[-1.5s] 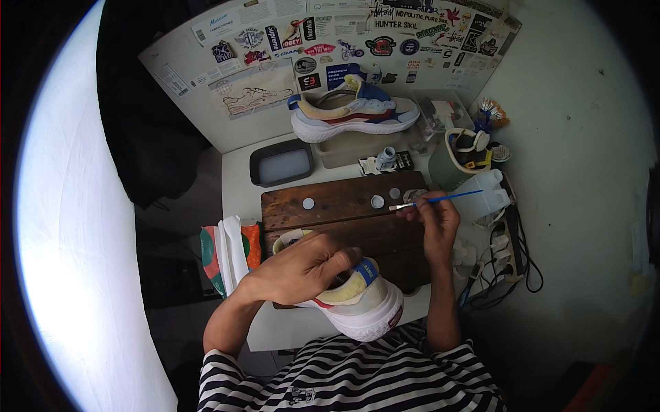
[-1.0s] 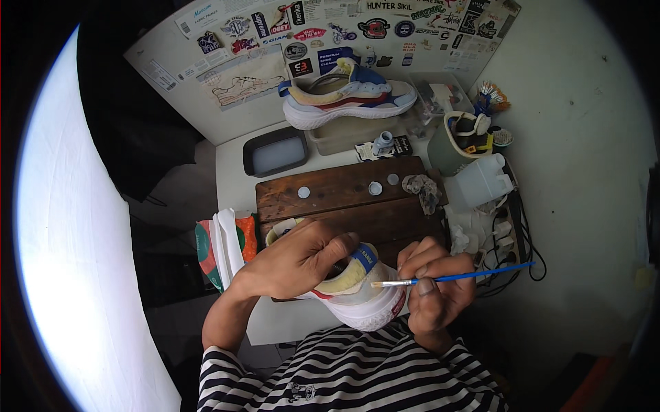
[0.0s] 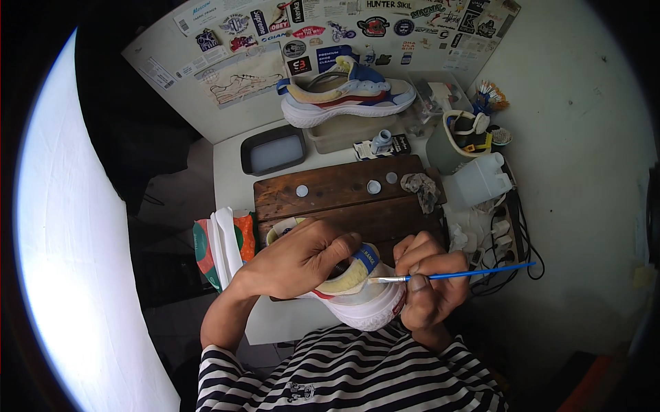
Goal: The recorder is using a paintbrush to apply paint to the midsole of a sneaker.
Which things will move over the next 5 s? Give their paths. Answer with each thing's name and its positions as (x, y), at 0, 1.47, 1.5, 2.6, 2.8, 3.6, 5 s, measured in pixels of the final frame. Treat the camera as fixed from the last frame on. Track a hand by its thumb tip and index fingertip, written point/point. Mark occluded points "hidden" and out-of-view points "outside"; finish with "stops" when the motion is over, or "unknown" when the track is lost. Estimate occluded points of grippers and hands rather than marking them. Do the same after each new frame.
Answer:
white sneaker with yellow collar and blue heel tab: (349, 286) (350, 286) (350, 286) (350, 284) (348, 286) (342, 273) (328, 242)
blue-handled paintbrush: (450, 275) (454, 267) (454, 268) (459, 273) (448, 299) (411, 180) (437, 244)
left hand: (348, 245)/(358, 245) (356, 241)/(350, 249) (356, 241)/(351, 249) (356, 235)/(352, 247) (356, 235)/(352, 247) (311, 238)/(310, 266) (281, 232)/(314, 250)
right hand: (413, 276)/(421, 266) (422, 269)/(431, 259) (422, 270)/(431, 260) (423, 274)/(432, 264) (405, 293)/(417, 282) (393, 183)/(395, 183) (401, 241)/(412, 232)

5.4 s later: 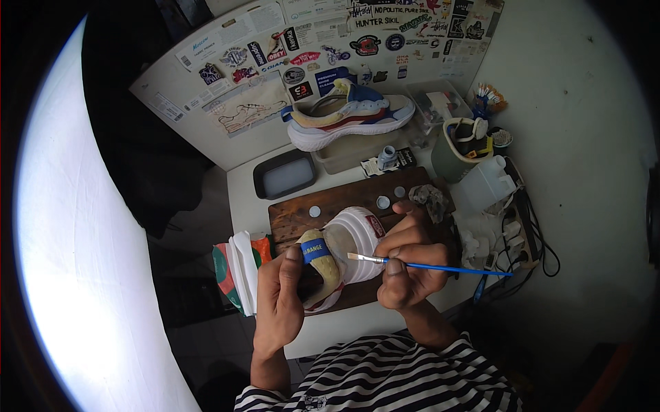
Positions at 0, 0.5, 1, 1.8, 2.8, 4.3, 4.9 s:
blue-handled paintbrush: (429, 267) (430, 267) (433, 263) (443, 264) (417, 344) (410, 344) (415, 344)
left hand: (293, 253)/(309, 252) (292, 254)/(307, 255) (295, 255)/(308, 253) (286, 259)/(306, 261) (342, 294)/(360, 267) (363, 293)/(370, 279) (365, 299)/(368, 287)
right hand: (392, 262)/(402, 251) (394, 260)/(404, 250) (395, 255)/(406, 247) (415, 263)/(423, 250) (386, 330)/(399, 322) (369, 333)/(387, 319) (387, 328)/(396, 323)

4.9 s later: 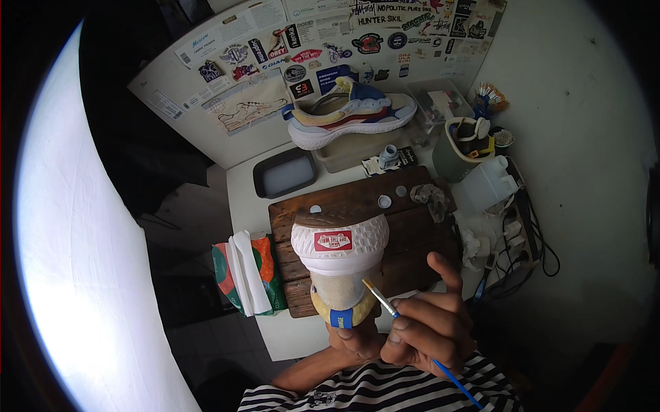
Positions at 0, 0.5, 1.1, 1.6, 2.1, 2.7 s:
blue-handled paintbrush: (422, 345) (420, 343) (422, 352) (423, 349) (425, 328) (426, 328)
left hand: (367, 299)/(370, 286) (358, 293)/(364, 278) (340, 292)/(350, 272) (328, 291)/(340, 266) (345, 285)/(354, 256) (310, 307)/(323, 268)
right hand: (394, 329)/(403, 324) (392, 328)/(399, 322) (393, 337)/(402, 327) (391, 336)/(399, 324) (393, 315)/(400, 308) (394, 313)/(403, 303)

